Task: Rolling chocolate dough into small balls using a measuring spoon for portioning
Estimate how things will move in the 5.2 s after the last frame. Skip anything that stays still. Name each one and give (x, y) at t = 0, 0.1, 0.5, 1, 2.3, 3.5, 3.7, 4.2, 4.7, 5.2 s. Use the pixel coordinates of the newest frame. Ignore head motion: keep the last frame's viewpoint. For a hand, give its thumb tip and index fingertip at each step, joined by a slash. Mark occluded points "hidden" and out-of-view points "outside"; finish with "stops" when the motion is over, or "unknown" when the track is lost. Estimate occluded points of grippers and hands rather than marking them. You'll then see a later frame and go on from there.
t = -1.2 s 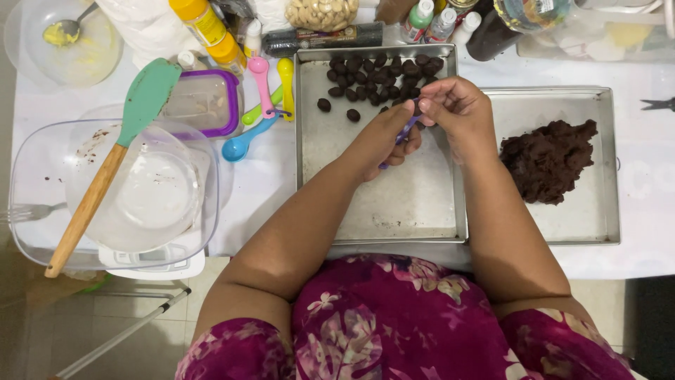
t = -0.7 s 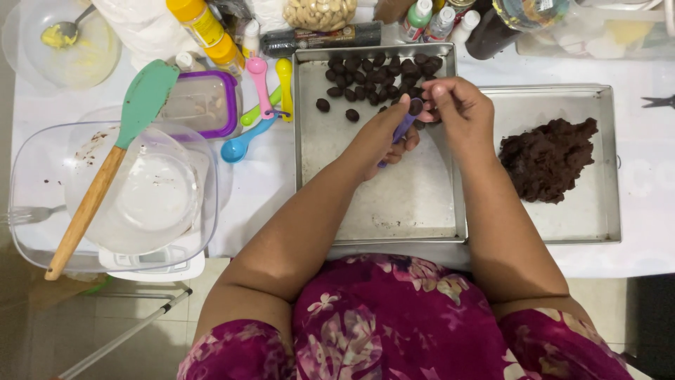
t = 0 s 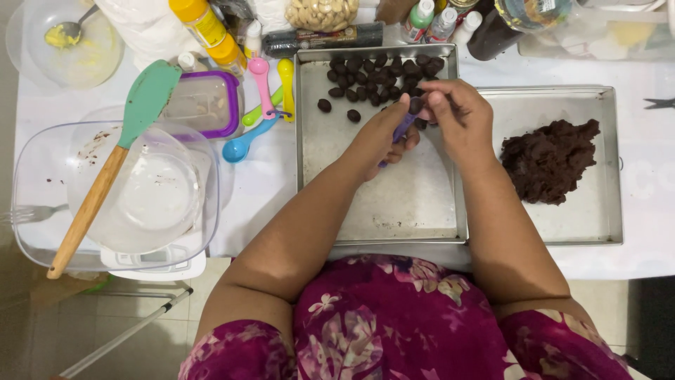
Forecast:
right hand: (430, 91)/(420, 88) (440, 87)/(427, 86) (434, 90)/(424, 88) (431, 92)/(420, 90) (411, 106)/(411, 87) (414, 103)/(408, 89) stops

